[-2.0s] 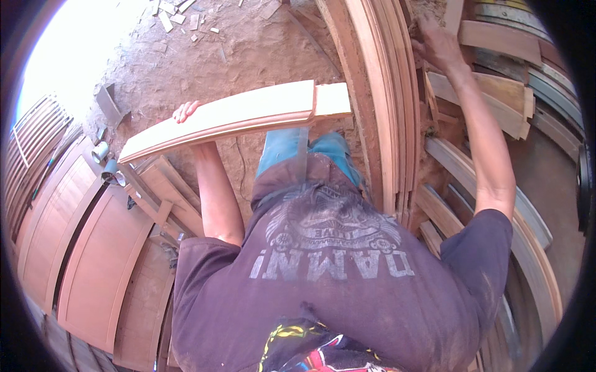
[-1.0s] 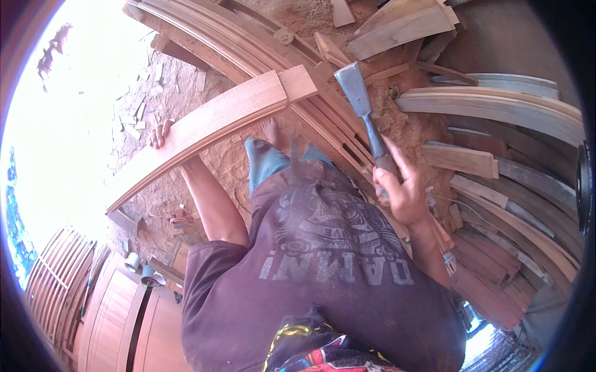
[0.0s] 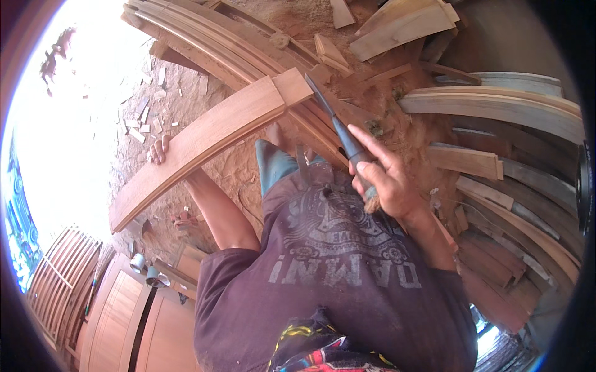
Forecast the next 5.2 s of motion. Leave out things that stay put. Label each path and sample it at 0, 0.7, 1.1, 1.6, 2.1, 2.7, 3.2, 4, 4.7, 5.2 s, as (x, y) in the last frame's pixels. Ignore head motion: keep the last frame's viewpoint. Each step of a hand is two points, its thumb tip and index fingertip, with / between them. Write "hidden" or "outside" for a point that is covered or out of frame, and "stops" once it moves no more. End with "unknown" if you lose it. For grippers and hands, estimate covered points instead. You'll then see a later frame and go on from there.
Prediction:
wooden plank with tenon ends: (207, 138) (205, 140) (207, 140) (203, 140) (202, 141) (199, 145) (190, 162) (466, 187) (439, 191) (424, 152)
wide flat steel chisel: (341, 128) (304, 112) (322, 129) (316, 121) (309, 104) (300, 67) hidden hidden hidden hidden
left hand: (148, 156)/(154, 163) (148, 158)/(154, 165) (146, 154)/(153, 160) (144, 157)/(154, 163) (145, 159)/(152, 164) (144, 161)/(150, 165) (135, 182)/(141, 170) (523, 275)/(497, 198) (503, 303)/(520, 184) (473, 186)/(462, 129)
right hand: (362, 163)/(356, 128) (321, 145)/(313, 116) (336, 160)/(326, 132) (326, 143)/(319, 114) (322, 123)/(314, 99) (317, 76)/(306, 63) (274, 24)/(283, 20) (378, 176)/(379, 164) (375, 171)/(383, 161) (366, 156)/(375, 147)

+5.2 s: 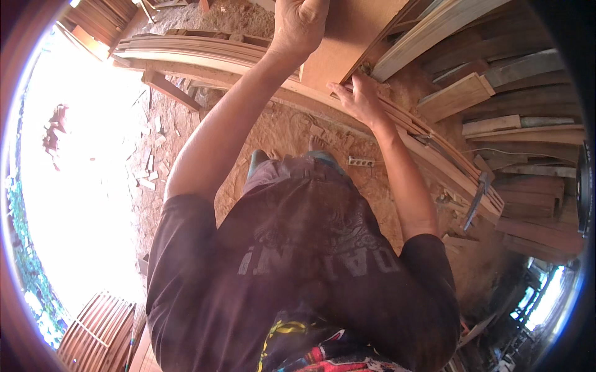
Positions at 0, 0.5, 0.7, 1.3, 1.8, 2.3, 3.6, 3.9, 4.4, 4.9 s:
wooden plank with tenon ends: (354, 28) (363, 24) (354, 32) (354, 43) (386, 37) (410, 27) (411, 33) (409, 37) (383, 36) (343, 42)
left hand: outside (357, 28)/outside (337, 60)/(325, 34) (308, 92)/(310, 69) (308, 93)/(310, 73) (310, 94)/(312, 72) (311, 94)/(312, 71) (309, 94)/(310, 73) (311, 95)/(309, 72) (303, 93)/(306, 71)
right hand: (331, 83)/(337, 74) (324, 96)/(335, 83) (328, 96)/(336, 86) (327, 91)/(335, 81) (326, 99)/(335, 86) (327, 93)/(334, 79) (326, 100)/(335, 82) (327, 102)/(331, 88) (326, 98)/(333, 84) (328, 100)/(336, 88)

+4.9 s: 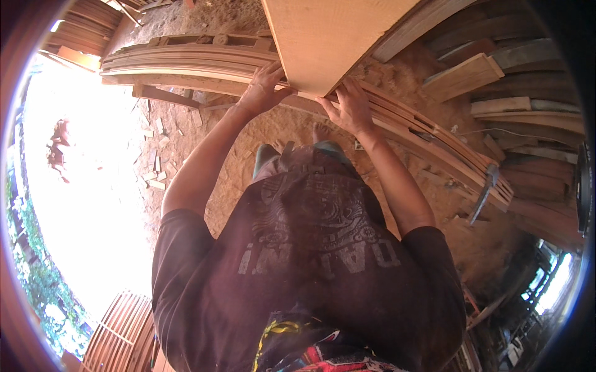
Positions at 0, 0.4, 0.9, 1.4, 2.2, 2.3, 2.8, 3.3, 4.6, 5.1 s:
wooden plank with tenon ends: (331, 33) (296, 32) (305, 28) (307, 20) (312, 19) (304, 22) (321, 30) (358, 33) (423, 48) (418, 33)
left hand: (294, 92)/(295, 69) (293, 90)/(289, 71) (280, 41)/(278, 19) (278, 26)/outside (263, 30)/(275, 19) (280, 30)/(278, 19) (293, 92)/(286, 63) (297, 89)/(297, 74) (299, 94)/(298, 75) (300, 91)/(301, 71)
right hand: (320, 98)/(328, 84) (317, 98)/(326, 87) (315, 97)/(325, 86) (317, 97)/(323, 84) (317, 98)/(321, 86) (317, 99)/(321, 85) (332, 102)/(342, 84) (344, 105)/(357, 93) unknown

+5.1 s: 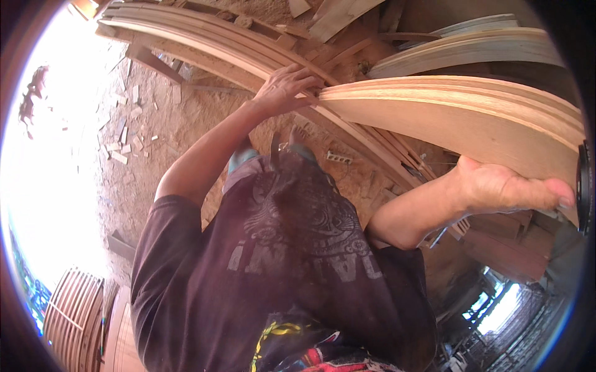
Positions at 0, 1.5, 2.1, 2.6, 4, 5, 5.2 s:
wooden plank with tenon ends: (466, 116) (371, 107) (385, 142) (404, 152) (282, 127) hidden hidden
left hand: (311, 103)/(319, 84) (262, 90)/(275, 89) (279, 152)/(270, 133) (279, 157)/(277, 151) (271, 158)/(259, 139) (223, 151)/(222, 150) (248, 136)/(244, 133)

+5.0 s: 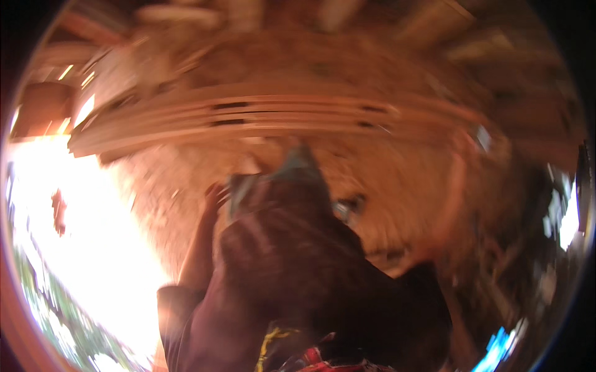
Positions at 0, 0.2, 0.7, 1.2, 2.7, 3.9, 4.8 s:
hatchet with wooden handle: hidden hidden hidden hidden (441, 98) (392, 24) (350, 15)
left hand: (220, 182)/(222, 180) (224, 165)/(224, 162) (135, 111)/(128, 111) (150, 95)/(139, 91) (24, 154)/(30, 138) (185, 51)/(186, 48) (210, 63)/(202, 64)
right hand: (446, 149)/(438, 146) (456, 150)/(454, 148) (462, 153)/(464, 142) (444, 180)/(454, 168) (414, 75)/(420, 82) (365, 40)/(357, 23) (315, 48)/(334, 48)

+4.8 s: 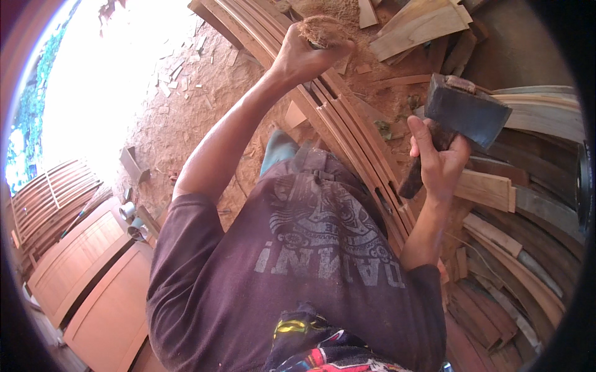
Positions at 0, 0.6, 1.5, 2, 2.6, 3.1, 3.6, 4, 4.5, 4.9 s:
hatchet with wooden handle: (452, 126) (408, 31) (484, 50) (472, 69) (356, 37) (366, 36) (422, 60) (379, 51) (334, 48) (327, 57)
chisel with frayed wooden handle: (319, 42) (304, 50) (321, 44) (323, 37) (298, 47) (297, 54) (302, 66) (279, 44) (285, 63) (287, 72)
left hand: (352, 48)/(346, 41) (334, 53)/(334, 48) (352, 49)/(343, 44) (358, 45)/(348, 42) (347, 46)/(341, 33) (333, 59)/(331, 45) (332, 69)/(328, 62) (318, 48)/(311, 51) (332, 60)/(331, 46) (333, 70)/(332, 54)
right hand: (414, 117)/(421, 129) (361, 40)/(381, 45) (420, 24)/(434, 24) (423, 51)/(433, 53) (347, 60)/(365, 62) (336, 68)/(349, 56) (347, 79)/(357, 72) (354, 78)/(369, 77) (337, 80)/(353, 73) (334, 92)/(347, 88)

